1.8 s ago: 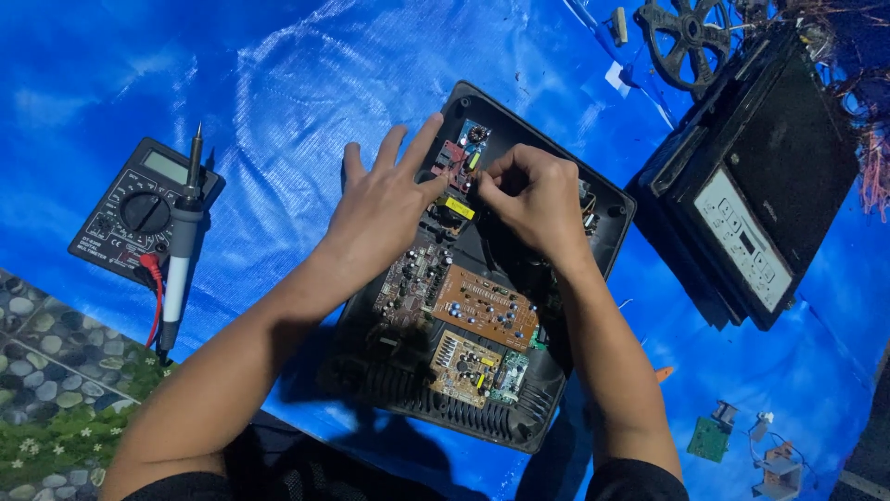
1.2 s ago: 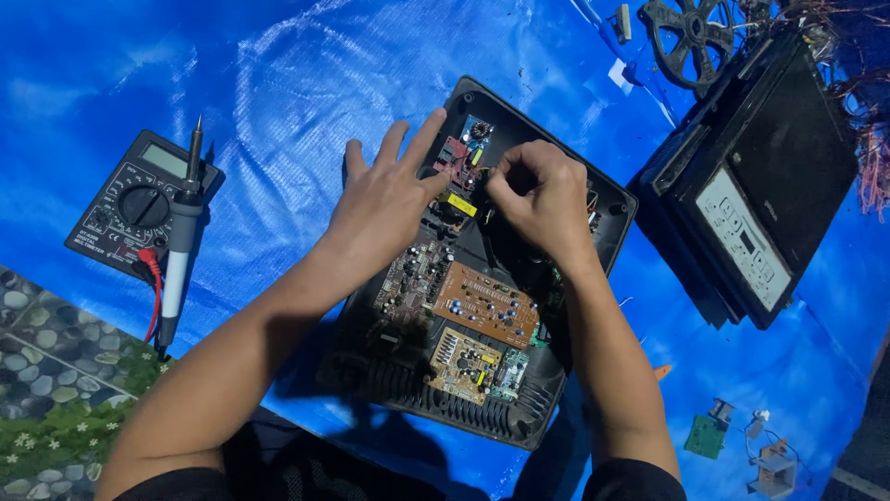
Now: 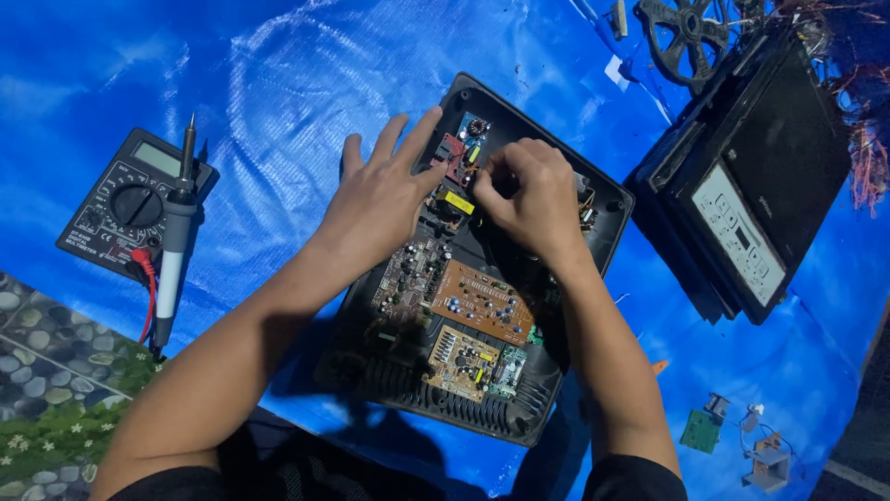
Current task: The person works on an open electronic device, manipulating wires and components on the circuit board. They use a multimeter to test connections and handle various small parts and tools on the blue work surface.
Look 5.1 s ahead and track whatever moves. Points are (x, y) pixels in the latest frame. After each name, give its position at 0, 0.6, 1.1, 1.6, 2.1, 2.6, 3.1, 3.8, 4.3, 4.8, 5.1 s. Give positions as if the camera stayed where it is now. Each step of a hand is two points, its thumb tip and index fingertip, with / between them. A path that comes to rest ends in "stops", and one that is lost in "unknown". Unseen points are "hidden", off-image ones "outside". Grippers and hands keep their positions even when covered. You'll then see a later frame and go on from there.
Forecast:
right hand: (484, 169)/(492, 178) (485, 167)/(491, 176) (481, 168)/(487, 176) (480, 169)/(482, 174) (503, 207)/(492, 183) (495, 211)/(477, 205) (486, 204)/(480, 198) (495, 185)/(479, 167) (489, 169)/(480, 168) (487, 167)/(478, 161) (486, 160)/(477, 155)

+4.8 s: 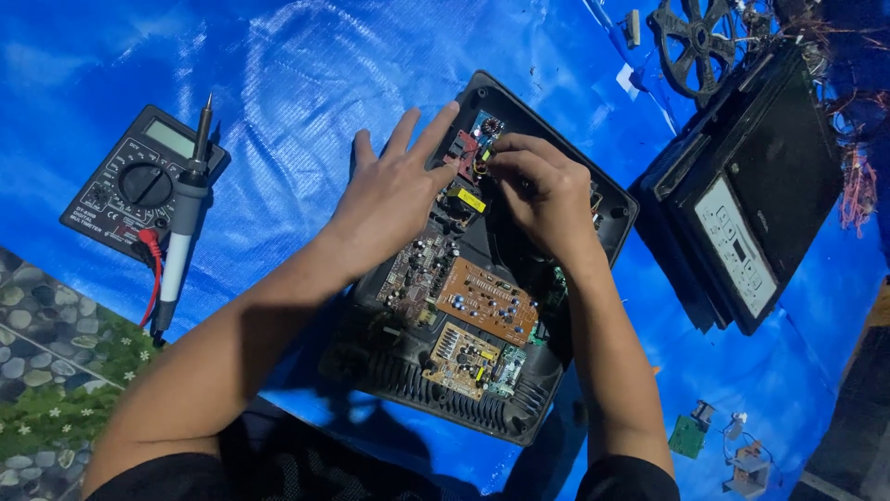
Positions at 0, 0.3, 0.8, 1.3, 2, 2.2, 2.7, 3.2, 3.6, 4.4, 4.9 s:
left hand: (423, 179)/(449, 174) (428, 180)/(450, 171) (424, 179)/(449, 170) (424, 176)/(451, 167) (424, 175)/(453, 165) (424, 175)/(453, 164) (428, 171)/(452, 158) (400, 151)/(416, 77) (297, 393)/(322, 352) (206, 354)/(226, 329) (194, 346)/(206, 318)
right hand: (497, 170)/(490, 164) (497, 164)/(489, 159) (497, 159)/(490, 153) (499, 160)/(489, 144) (501, 159)/(496, 139) (505, 163)/(495, 138) (518, 164)/(508, 127) (559, 228)/(553, 190) outside outside outside

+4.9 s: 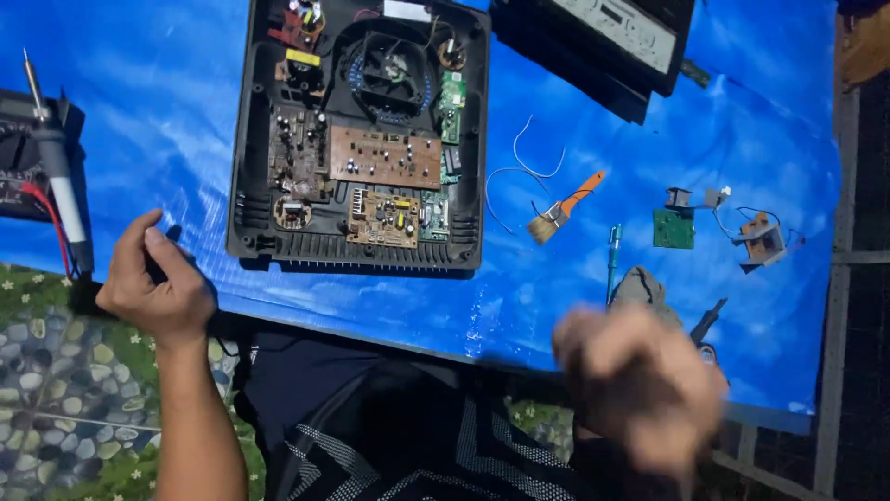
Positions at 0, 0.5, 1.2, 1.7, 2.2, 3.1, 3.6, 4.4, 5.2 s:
thin white wire: (491, 178) (491, 178) (516, 149) (460, 278) (455, 296) (448, 297) (443, 298) (426, 313) (429, 305)
left hand: (149, 228)/(153, 208) (138, 222)/(144, 201) (169, 249)/(177, 225) (434, 294)/(437, 288) (420, 320)/(404, 332) (387, 332)/(374, 346) (395, 335)/(421, 296) (410, 326)/(411, 325) (397, 328)/(411, 329)
right hand: (632, 444)/(591, 375) (531, 192)/(544, 167) (560, 174)/(563, 169) (473, 283)/(480, 277) (487, 268)/(496, 262) (671, 204)/(677, 210) (494, 278)/(498, 267) (465, 300)/(455, 261) (467, 288)/(462, 278)

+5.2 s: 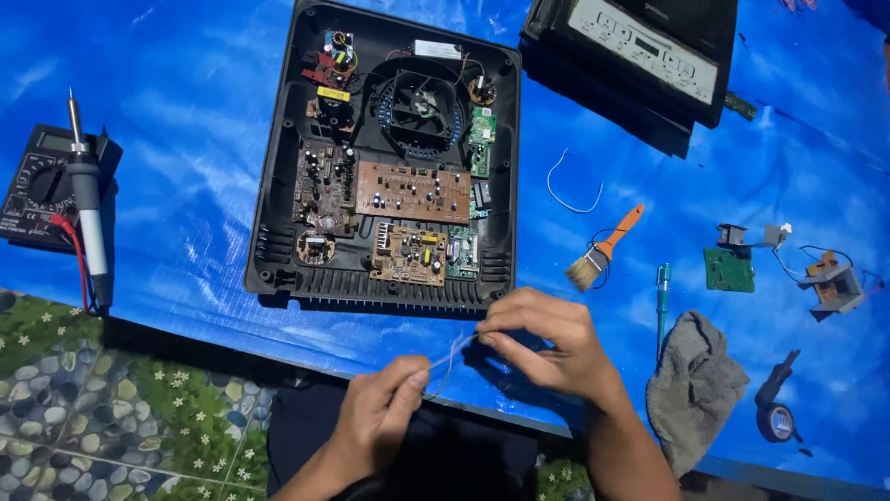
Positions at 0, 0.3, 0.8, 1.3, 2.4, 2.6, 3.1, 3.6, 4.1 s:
thin white wire: (448, 358) (410, 382) (387, 371) (368, 372) (366, 368) (365, 368) (365, 365) (369, 368) (370, 371)
left hand: (420, 382)/(435, 383) (389, 351)/(407, 352) (327, 343)/(351, 347) (327, 349)/(347, 353) (325, 350)/(344, 353) (324, 350)/(342, 353) (327, 349)/(346, 350) (331, 352)/(350, 353) (336, 350)/(354, 353)
right hand: (489, 341)/(482, 330) (436, 412)/(430, 392) (481, 337)/(469, 324) (494, 218)/(488, 173) (484, 175)/(485, 146) (485, 177)/(485, 150) (493, 181)/(488, 156) (488, 179)/(483, 163) (487, 185)/(480, 160)

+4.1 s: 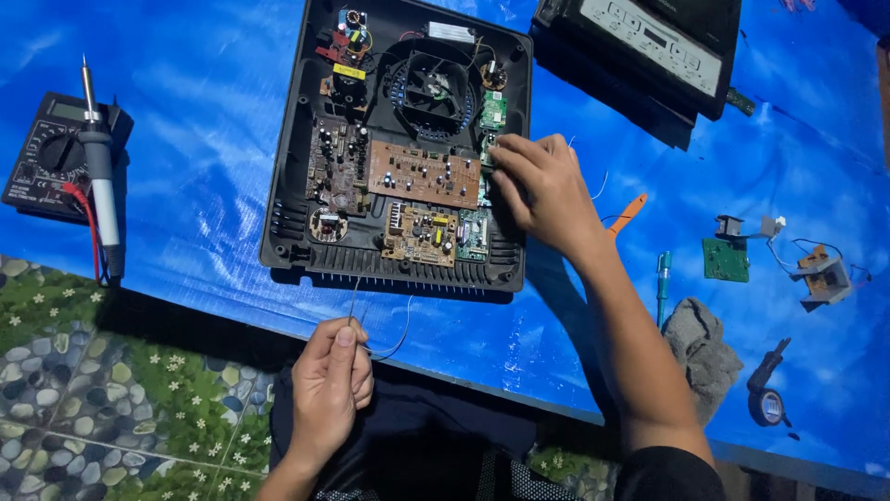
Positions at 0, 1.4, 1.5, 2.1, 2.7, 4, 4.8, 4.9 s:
thin white wire: (382, 356) (429, 252) (428, 243) (472, 173) (508, 147) (490, 148) (493, 132) (502, 135)
left hand: (349, 336)/(366, 339) (369, 321)/(384, 327) (359, 313)/(374, 311) (425, 222)/(449, 236) (461, 204)/(477, 201) (445, 206)/(455, 188) (444, 191)/(452, 171) (433, 180)/(443, 158)
right hand: (499, 176)/(493, 151) (495, 203)/(497, 188) (500, 190)/(495, 174) (478, 118)/(468, 113) (474, 111)/(461, 112) (468, 128)/(458, 107) (473, 176)/(461, 169) (483, 171)/(471, 162)

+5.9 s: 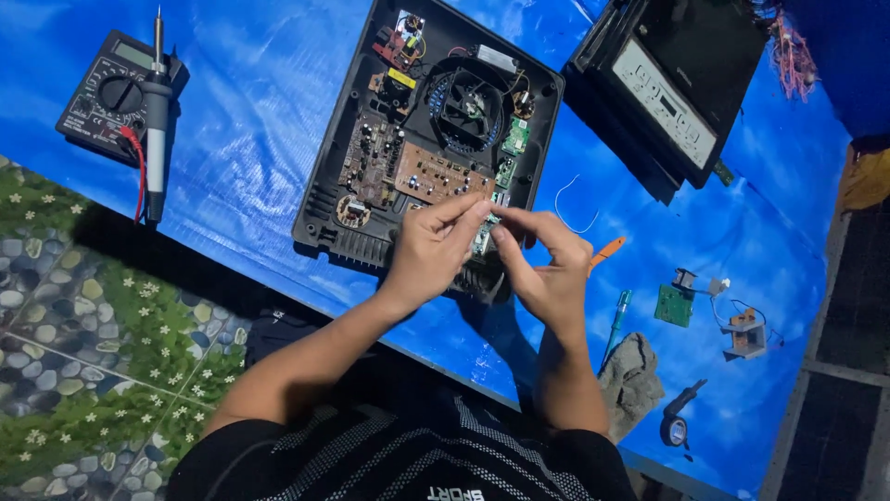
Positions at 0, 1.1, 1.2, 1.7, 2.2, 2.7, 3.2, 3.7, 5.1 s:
thin white wire: (489, 220) (523, 228) (510, 217) (494, 159) stops
left hand: (481, 207)/(493, 198) (493, 256)/(498, 264) (484, 240)/(489, 253) (489, 189)/(508, 200) (502, 178)/(520, 179) (502, 177)/(509, 178) (496, 180)/(510, 180) (494, 184)/(506, 183) (491, 189)/(499, 187)
right hand: (499, 223)/(495, 209) (550, 192)/(538, 174) (532, 199)/(531, 172) (511, 133)/(502, 120) (509, 123)/(496, 112) (506, 129)/(493, 118) (505, 129)/(493, 119) (505, 131)/(493, 121) (502, 135)/(490, 126)

